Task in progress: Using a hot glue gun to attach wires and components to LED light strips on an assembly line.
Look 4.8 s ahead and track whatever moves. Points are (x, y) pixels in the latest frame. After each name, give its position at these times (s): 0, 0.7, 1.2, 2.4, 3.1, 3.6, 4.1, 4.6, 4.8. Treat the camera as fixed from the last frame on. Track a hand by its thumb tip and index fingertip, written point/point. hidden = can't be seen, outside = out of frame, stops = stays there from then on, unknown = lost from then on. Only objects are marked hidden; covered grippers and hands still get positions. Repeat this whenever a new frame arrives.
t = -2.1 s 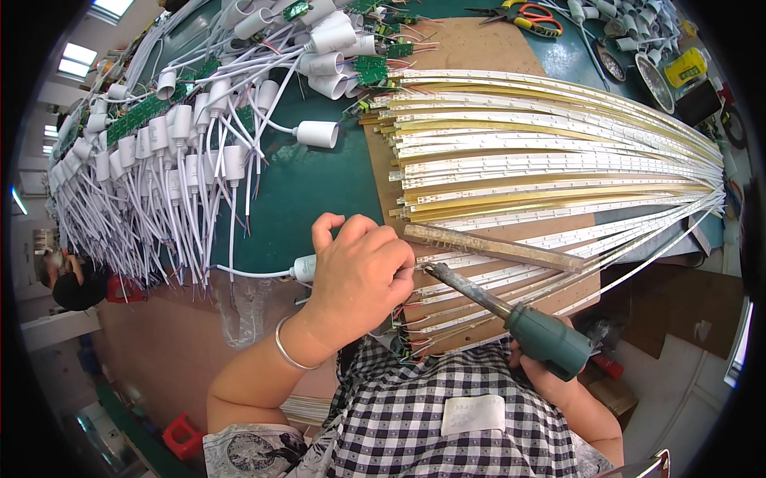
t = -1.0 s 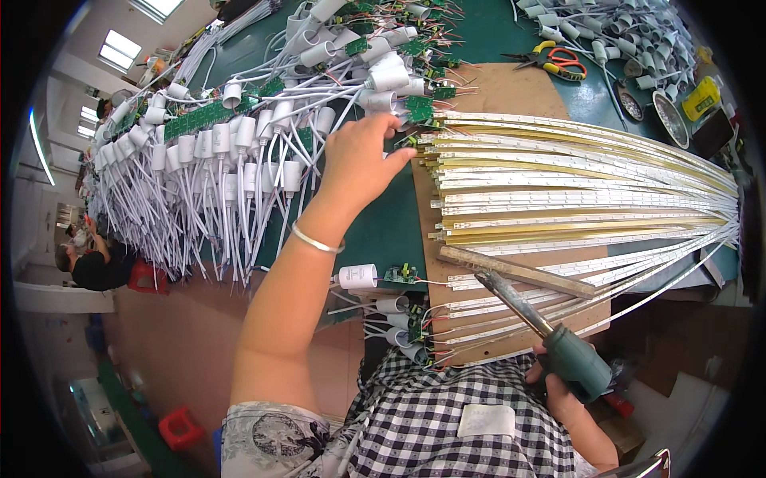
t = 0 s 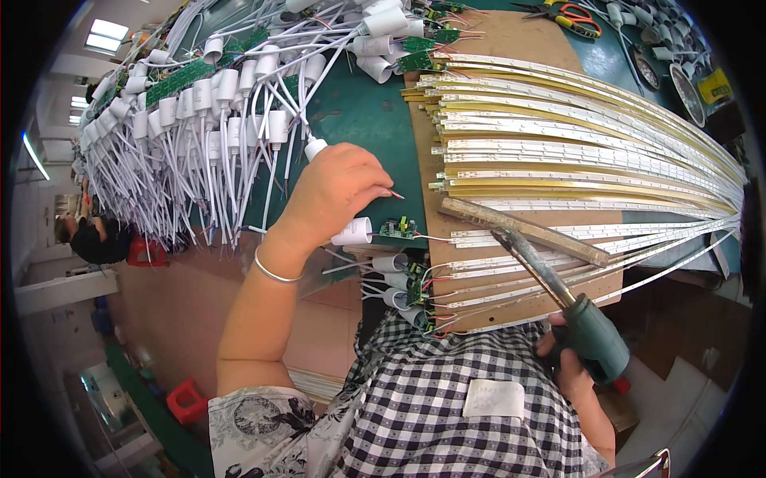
green soldering gun: (583, 320) (572, 327) (572, 328) (574, 323) (533, 252) (553, 280) (553, 344) (549, 346) (568, 347)
white end cap with cable and circuit board: (318, 151) (379, 207) (383, 217) (382, 218) (369, 223) stops
left hand: (380, 193)/(384, 185) (444, 263)/(446, 262) (433, 288)/(434, 285) (433, 284)/(437, 286) (438, 277)/(440, 273) (434, 280)/(436, 274) stops
right hand: (562, 349)/(555, 318) (551, 347)/(547, 332) (549, 350)/(548, 329) (547, 358)/(554, 312) (522, 309)/(501, 257) (530, 332)/(515, 282) (537, 365)/(558, 333) (536, 367)/(546, 342) (543, 371)/(551, 347)

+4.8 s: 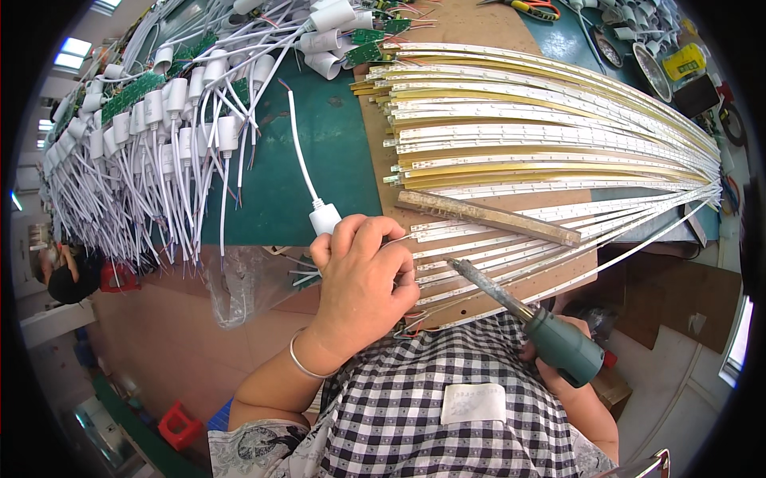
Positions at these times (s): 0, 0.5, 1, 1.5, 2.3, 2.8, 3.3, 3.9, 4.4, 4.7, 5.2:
green soldering gun: (547, 331) (543, 330) (544, 329) (544, 329) (547, 326) (531, 327) (547, 324) (549, 331) (553, 331) (552, 329) (550, 325)
right hand: (524, 358)/(530, 333) (522, 358)/(528, 332) (525, 356)/(529, 332) (523, 356)/(528, 333) (531, 348)/(547, 317) (515, 351)/(517, 326) (525, 349)/(530, 326) (524, 358)/(535, 324) (529, 357)/(535, 328) (528, 355)/(541, 321) (526, 353)/(542, 317)

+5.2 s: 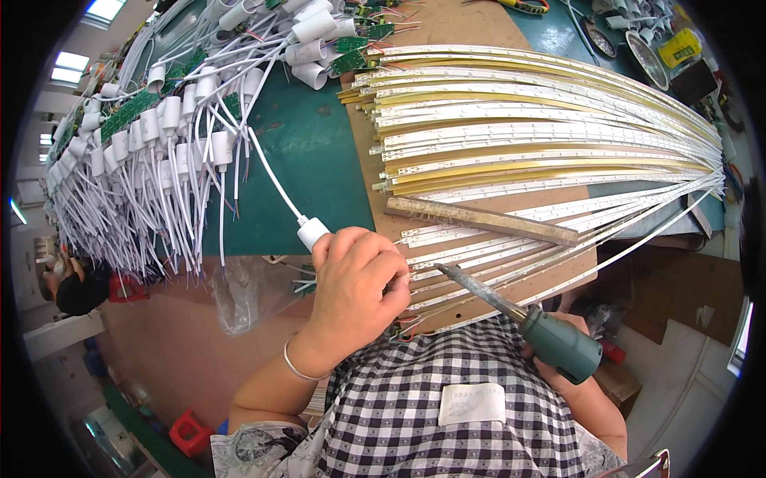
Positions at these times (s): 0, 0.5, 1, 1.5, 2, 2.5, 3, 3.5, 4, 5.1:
green soldering gun: (543, 330) (540, 331) (531, 330) (540, 329) hidden hidden (618, 53) (613, 56) stops
white end cap with cable and circuit board: (315, 234) (313, 231) (312, 229) (306, 231) (311, 234) (310, 235) (306, 240) (299, 240) (318, 239) (318, 239)
left hand: (396, 279)/(398, 277) (399, 270)/(400, 270) (400, 271)/(396, 273) (393, 274)/(392, 276) (388, 272)/(385, 274) (383, 278)/(381, 281) (386, 276)/(384, 276) (358, 260)/(352, 249) (423, 307)/(426, 266) (379, 316)/(386, 289)
right hand: (527, 355)/(543, 318) (525, 353)/(541, 318) (514, 358)/(517, 334) (521, 358)/(524, 330) (734, 239)/(725, 199) unknown

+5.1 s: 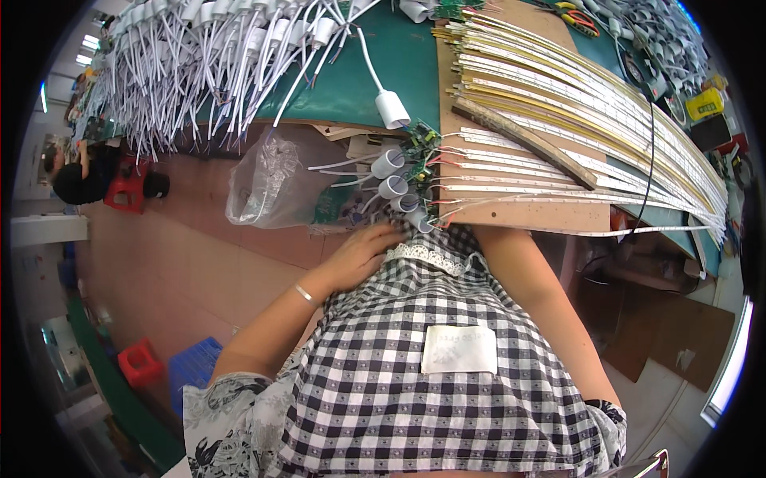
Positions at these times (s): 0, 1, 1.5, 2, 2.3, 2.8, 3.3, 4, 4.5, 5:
white LED strip with attached end cap: (598, 234) (598, 234) (598, 234) (592, 242) (576, 239) (582, 243) (670, 251) (663, 241) stops
brown fiberboard sheet: (524, 110) (524, 110) (524, 110) (524, 110) (524, 110) (524, 110) (524, 110) (524, 110) (524, 110) (573, 152)
left hand: (385, 260)/(401, 236) (371, 270)/(369, 271) (359, 221)/(353, 219) (374, 229)/(374, 224) (409, 265)/(424, 255) (394, 250)/(395, 240) (472, 290)/(490, 261) (458, 238)/(493, 237) (474, 237)/(510, 234) (475, 241)/(512, 241)
right hand: (489, 242)/(492, 229) (508, 256)/(516, 233) (499, 245)/(488, 244) (494, 237)/(489, 229) (493, 247)/(470, 239) (539, 243)/(514, 240) (556, 241)/(540, 250) (699, 239)/(690, 242) (629, 281)/(613, 277) (616, 267)/(595, 284)

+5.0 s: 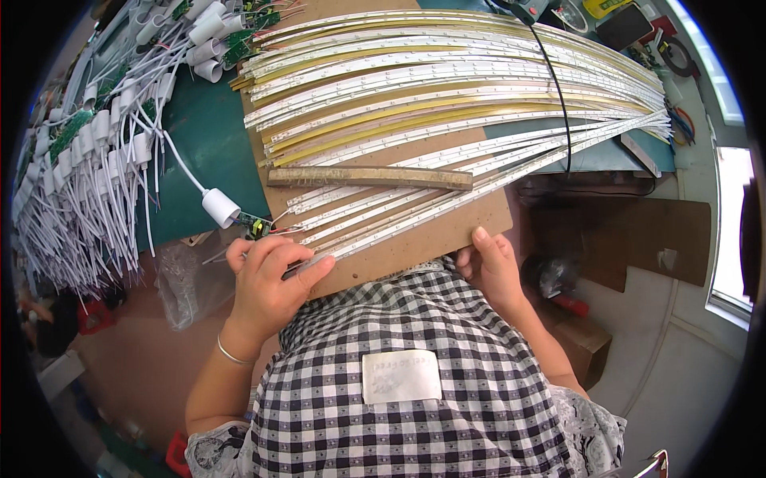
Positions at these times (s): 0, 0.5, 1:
white LED strip with attached end cap: (497, 185) (485, 191) (444, 215)
brown fiberboard sheet: (369, 146) (378, 162) (361, 155)
left hand: (306, 273)/(328, 264) (313, 286)/(337, 275) (240, 234)/(255, 202)
right hand: (478, 224)/(462, 251) (492, 243)/(478, 256) (456, 208)/(444, 169)

